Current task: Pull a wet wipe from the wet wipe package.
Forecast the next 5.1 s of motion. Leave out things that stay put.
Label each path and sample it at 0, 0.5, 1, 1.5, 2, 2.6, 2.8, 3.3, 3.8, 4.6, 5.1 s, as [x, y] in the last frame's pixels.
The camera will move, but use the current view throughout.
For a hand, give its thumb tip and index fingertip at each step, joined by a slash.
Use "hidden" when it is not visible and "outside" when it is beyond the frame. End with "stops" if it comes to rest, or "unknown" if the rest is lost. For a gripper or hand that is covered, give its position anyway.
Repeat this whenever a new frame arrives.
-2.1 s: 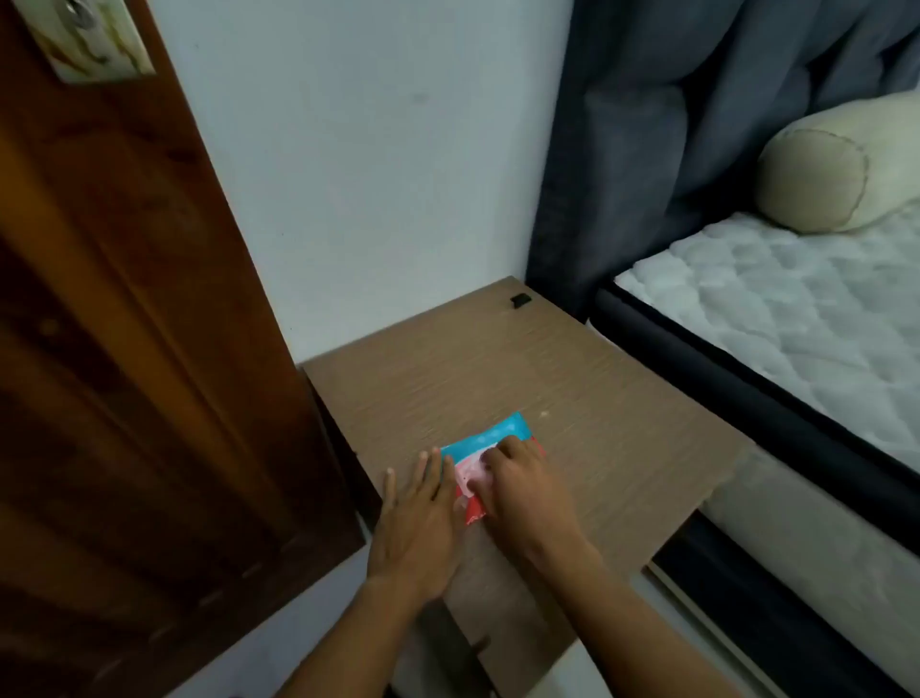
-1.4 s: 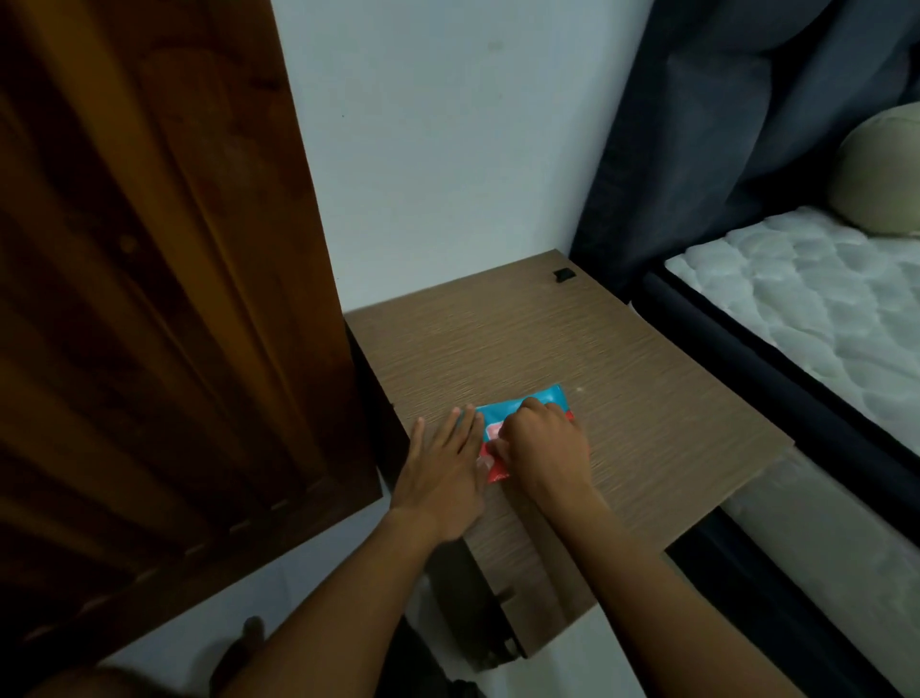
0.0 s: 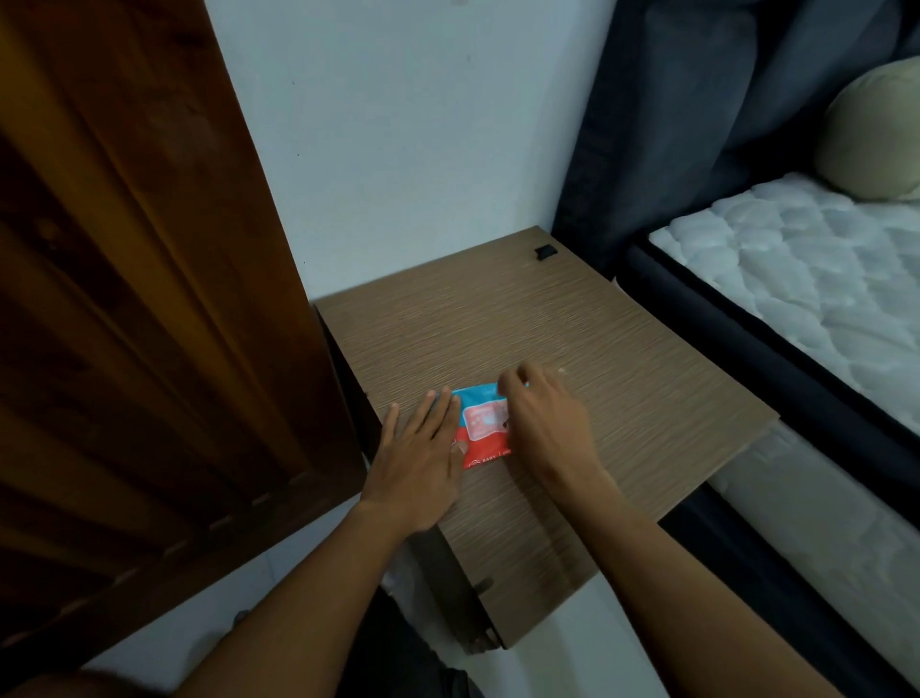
white wet wipe: hidden hidden hidden hidden hidden hidden hidden hidden hidden [495, 388] [519, 334]
right hand: [501, 408]/[505, 390] [490, 408]/[491, 409] [489, 408]/[492, 415] [489, 412]/[498, 411] [488, 411]/[490, 405] [490, 415]/[480, 406] [491, 409]/[489, 405] [499, 387]/[494, 386] [489, 408]/[488, 394] [506, 363]/[506, 372] [546, 298]/[540, 300]

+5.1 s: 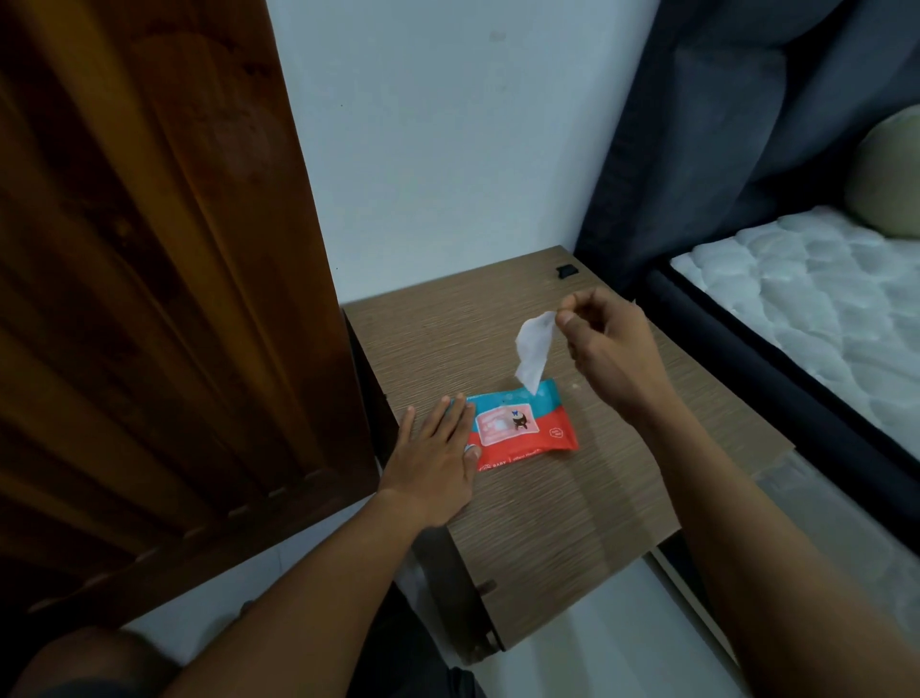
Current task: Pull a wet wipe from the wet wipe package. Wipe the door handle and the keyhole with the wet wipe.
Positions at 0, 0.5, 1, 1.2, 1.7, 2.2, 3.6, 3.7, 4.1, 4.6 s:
red and blue wet wipe package: [516, 425] [507, 424] [502, 424] [501, 426] [491, 436] [491, 436] hidden hidden hidden hidden
white wet wipe: [535, 347] hidden hidden hidden [489, 313] outside outside outside outside outside
left hand: [480, 445]/[470, 397] [479, 444]/[468, 397] [476, 441]/[464, 394] [475, 442]/[462, 396] [489, 328]/[473, 309] outside unknown
right hand: [563, 314]/[557, 315] [511, 406]/[516, 408] [485, 421]/[511, 407] [508, 409]/[505, 409] [522, 287]/[504, 261] outside outside outside outside outside

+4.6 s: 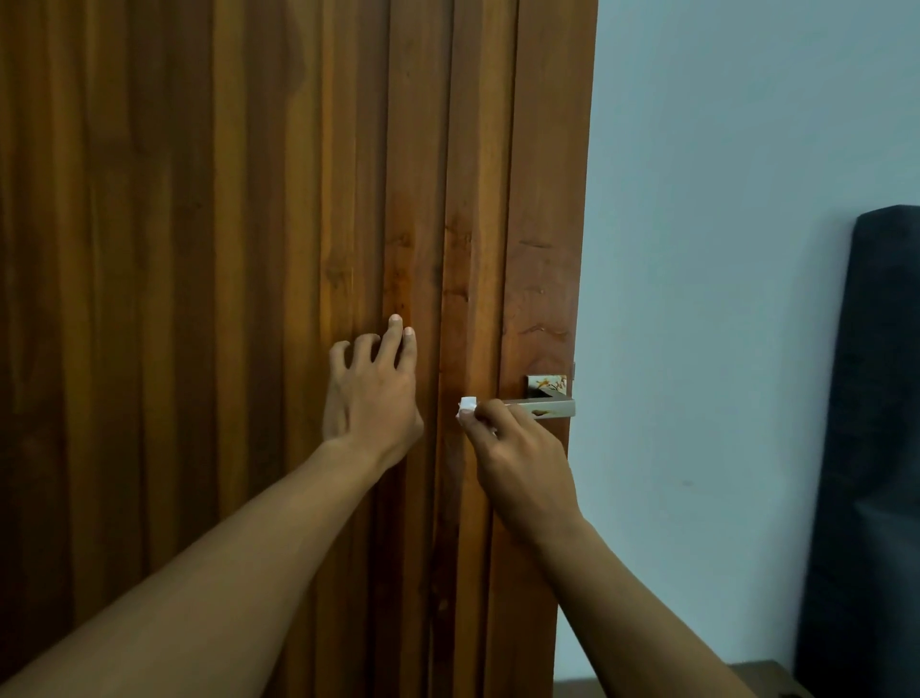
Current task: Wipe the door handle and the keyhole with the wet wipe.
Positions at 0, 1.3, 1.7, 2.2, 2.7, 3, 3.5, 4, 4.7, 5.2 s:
white wet wipe: [467, 407] [567, 420] [575, 427] [566, 418] [525, 379] [462, 410] [483, 406] [535, 395] [542, 375] [533, 383]
left hand: [409, 391]/[405, 325] [408, 394]/[402, 331] [409, 397]/[403, 332] [410, 395]/[402, 331] [409, 392]/[404, 327] [404, 396]/[404, 327] [407, 394]/[406, 323] [404, 393]/[405, 324] [401, 392]/[406, 326] [393, 400]/[398, 334]
right hand: [480, 459]/[474, 415] [572, 413]/[571, 400] [585, 404]/[569, 395] [576, 404]/[563, 394] [524, 364]/[504, 357] [463, 401]/[444, 386] [501, 415]/[471, 395] [559, 405]/[524, 391] [548, 376]/[536, 364] [552, 389]/[534, 381]

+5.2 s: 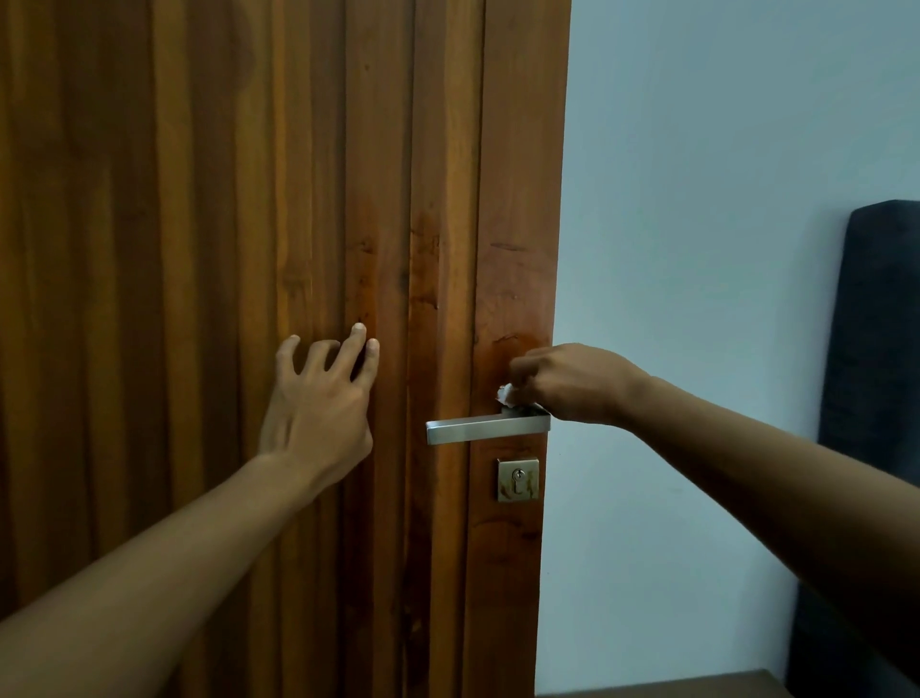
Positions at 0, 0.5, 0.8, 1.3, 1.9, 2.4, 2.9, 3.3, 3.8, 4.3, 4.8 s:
white wet wipe: [506, 394] [534, 393] [539, 399] [554, 439] [549, 440] [524, 377] [495, 385] [519, 383] [545, 410] hidden hidden
right hand: [526, 401]/[508, 392] [555, 413]/[532, 397] [540, 421]/[533, 409] [538, 431]/[534, 423] [540, 430]/[535, 421] [522, 380]/[517, 380] [496, 383]/[490, 379] [526, 383]/[522, 382] [549, 410]/[543, 400] [515, 440]/[514, 440] [507, 460]/[500, 436]

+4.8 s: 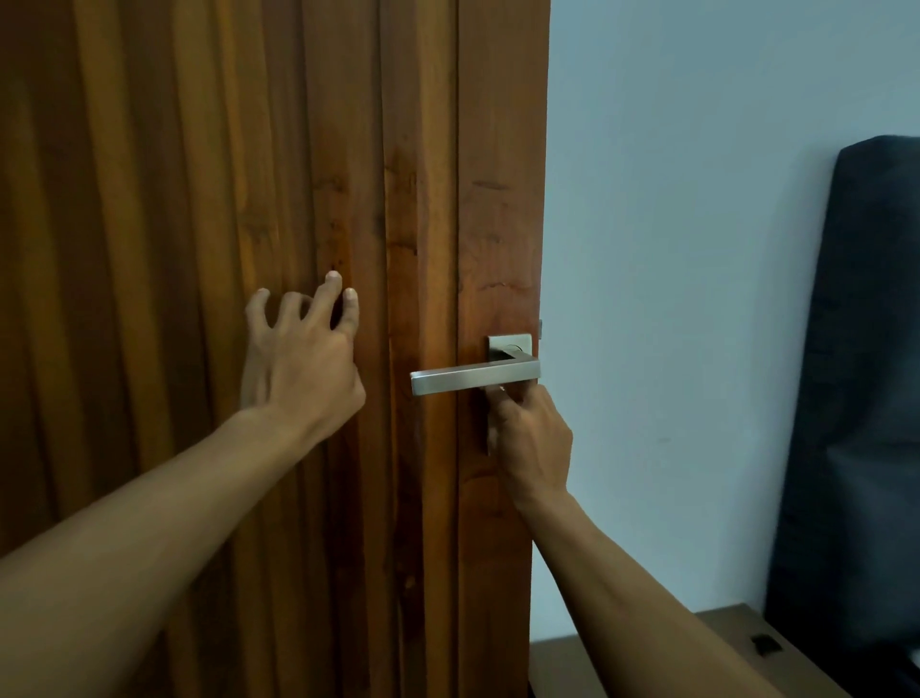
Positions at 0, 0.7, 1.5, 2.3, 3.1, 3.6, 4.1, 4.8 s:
white wet wipe: hidden [533, 396] [525, 270] [492, 171] [460, 226] [525, 223] [464, 252] [520, 267]
right hand: [497, 413]/[488, 389] [529, 388]/[520, 374] [531, 268]/[526, 263] [504, 184]/[496, 175] [477, 252]/[465, 223] [540, 242]/[527, 219] [473, 282]/[466, 249] [535, 281]/[525, 267]

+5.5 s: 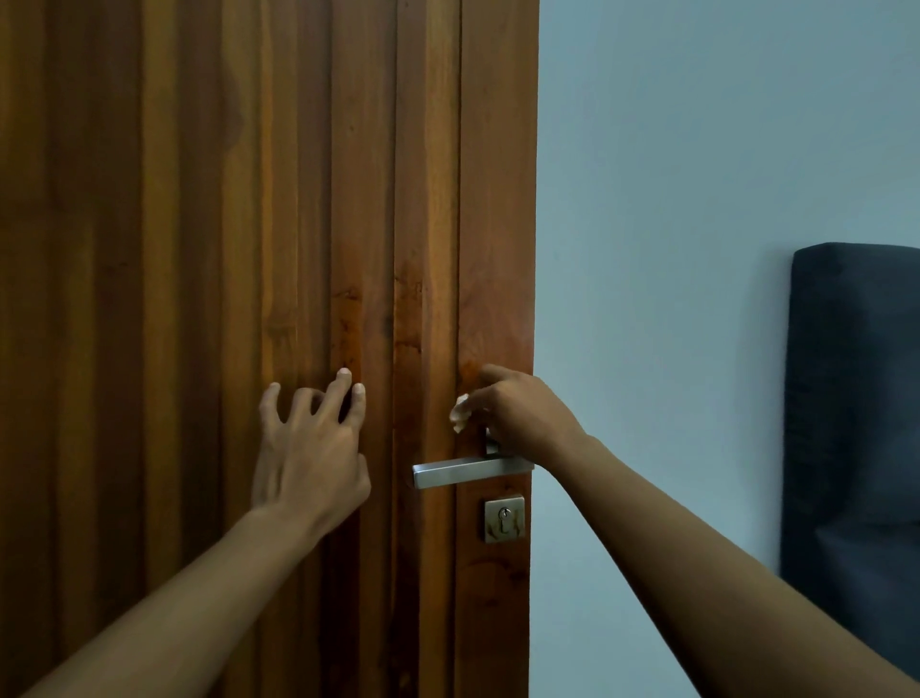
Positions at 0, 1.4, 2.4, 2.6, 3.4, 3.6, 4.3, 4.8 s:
white wet wipe: [460, 413] [526, 420] [487, 490] [502, 486] [477, 493] [492, 489] [525, 505] [525, 532]
right hand: [477, 417]/[456, 409] [534, 431]/[527, 420] [477, 513]/[479, 471] [459, 532]/[474, 474] [487, 531]/[484, 493] [506, 516]/[496, 494] [538, 518]/[525, 506] [530, 535]/[526, 523]

